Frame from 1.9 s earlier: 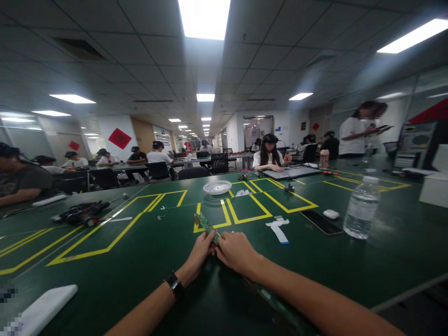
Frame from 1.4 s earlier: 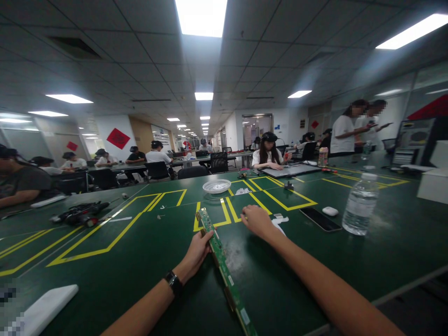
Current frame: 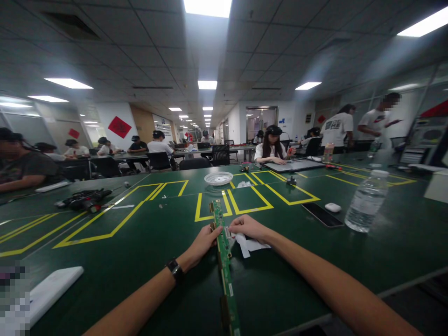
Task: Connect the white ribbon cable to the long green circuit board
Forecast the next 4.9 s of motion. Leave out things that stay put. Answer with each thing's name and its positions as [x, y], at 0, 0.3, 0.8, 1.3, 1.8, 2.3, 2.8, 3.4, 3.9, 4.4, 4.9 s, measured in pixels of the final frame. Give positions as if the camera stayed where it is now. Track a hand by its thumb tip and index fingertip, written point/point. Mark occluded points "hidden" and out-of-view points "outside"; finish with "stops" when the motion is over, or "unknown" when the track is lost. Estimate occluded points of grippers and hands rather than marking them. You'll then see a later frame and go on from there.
long green circuit board: [223, 254] [223, 252] [223, 253] [222, 254] [217, 253] [216, 253] [245, 228] [243, 222] [252, 216] [248, 218] [242, 230]
white ribbon cable: [245, 243] [246, 241] [246, 244] [246, 245] [243, 249] [243, 248] [272, 219] [273, 221] [275, 220] [287, 220] [287, 220]
left hand: [225, 226]/[225, 234] [224, 226]/[225, 234] [225, 228]/[226, 233] [225, 230]/[226, 233] [222, 225]/[224, 225] [221, 225]/[225, 225] [210, 219]/[210, 216] [214, 221]/[214, 216] [215, 221]/[215, 217] [219, 223]/[220, 221] [221, 224]/[221, 222]
right hand: [229, 231]/[232, 235] [230, 230]/[232, 235] [230, 232]/[231, 235] [229, 233]/[231, 237] [225, 234]/[228, 237] [224, 233]/[227, 236] [265, 204]/[268, 209] [268, 209]/[265, 207] [271, 208]/[266, 198] [241, 221]/[243, 215] [235, 223]/[240, 213]

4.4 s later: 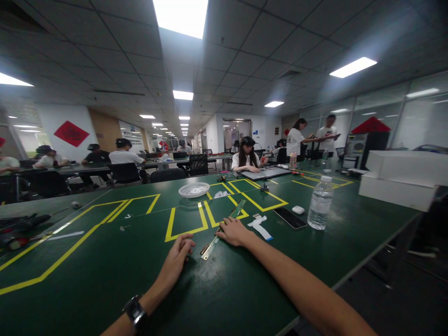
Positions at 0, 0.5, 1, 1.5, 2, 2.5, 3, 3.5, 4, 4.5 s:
long green circuit board: [224, 229] [217, 243] [224, 243] [225, 245] [195, 255] [193, 259] [186, 263] stops
white ribbon cable: [260, 227] [260, 227] [260, 227] [260, 227] [260, 227] [260, 227] [260, 227] [255, 226] [242, 226] [241, 230]
left hand: [191, 239]/[193, 237] [193, 241]/[194, 238] [194, 242]/[195, 239] [195, 242]/[197, 238] [183, 236]/[185, 239] [183, 236]/[180, 234] [186, 239]/[188, 240] [186, 238]/[192, 241] [187, 239]/[192, 242] [188, 240]/[192, 246]
right hand: [217, 233]/[219, 226] [210, 237]/[215, 225] [213, 237]/[219, 228] [216, 232]/[215, 234] [188, 260]/[190, 248] [195, 249]/[192, 237] [186, 263]/[185, 246] [245, 219]/[249, 215] [238, 220]/[244, 215] [238, 222]/[237, 217]

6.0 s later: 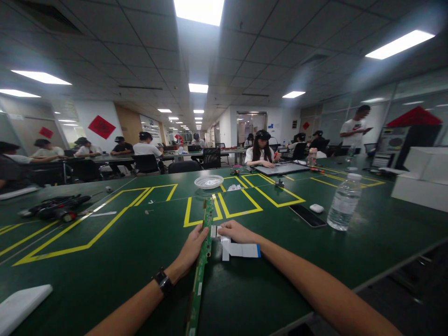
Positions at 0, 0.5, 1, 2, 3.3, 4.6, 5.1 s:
long green circuit board: [203, 254] [204, 254] [204, 254] [213, 241] [242, 213] [236, 247] [239, 245]
white ribbon cable: [232, 248] [234, 249] [231, 247] [243, 230] [257, 228] [263, 219] [263, 219]
left hand: [210, 227]/[214, 224] [210, 229]/[213, 223] [208, 227]/[212, 224] [200, 223]/[204, 219] [203, 226]/[203, 221] [206, 230]/[208, 224] [210, 231]/[213, 226]
right hand: [218, 232]/[225, 237] [217, 233]/[223, 240] [216, 229]/[220, 238] [232, 212]/[236, 222] [252, 211]/[251, 202] [221, 238]/[221, 225] [225, 230]/[226, 232]

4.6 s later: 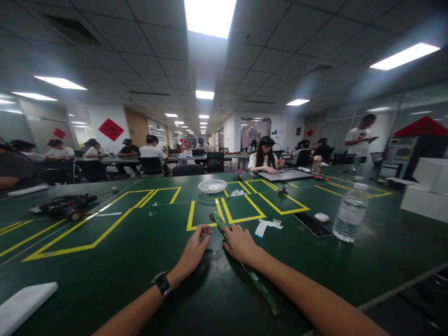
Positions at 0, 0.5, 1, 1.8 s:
long green circuit board: [238, 254] [242, 252] [218, 258] [205, 257]
white ribbon cable: [267, 226] [267, 226] [267, 226] [259, 233]
left hand: [209, 236]/[211, 229] [213, 236]/[216, 232] [206, 228]/[210, 232] [204, 229]/[208, 239]
right hand: [223, 244]/[223, 230] [228, 236]/[228, 238] [213, 241]/[214, 231] [258, 221]/[263, 213]

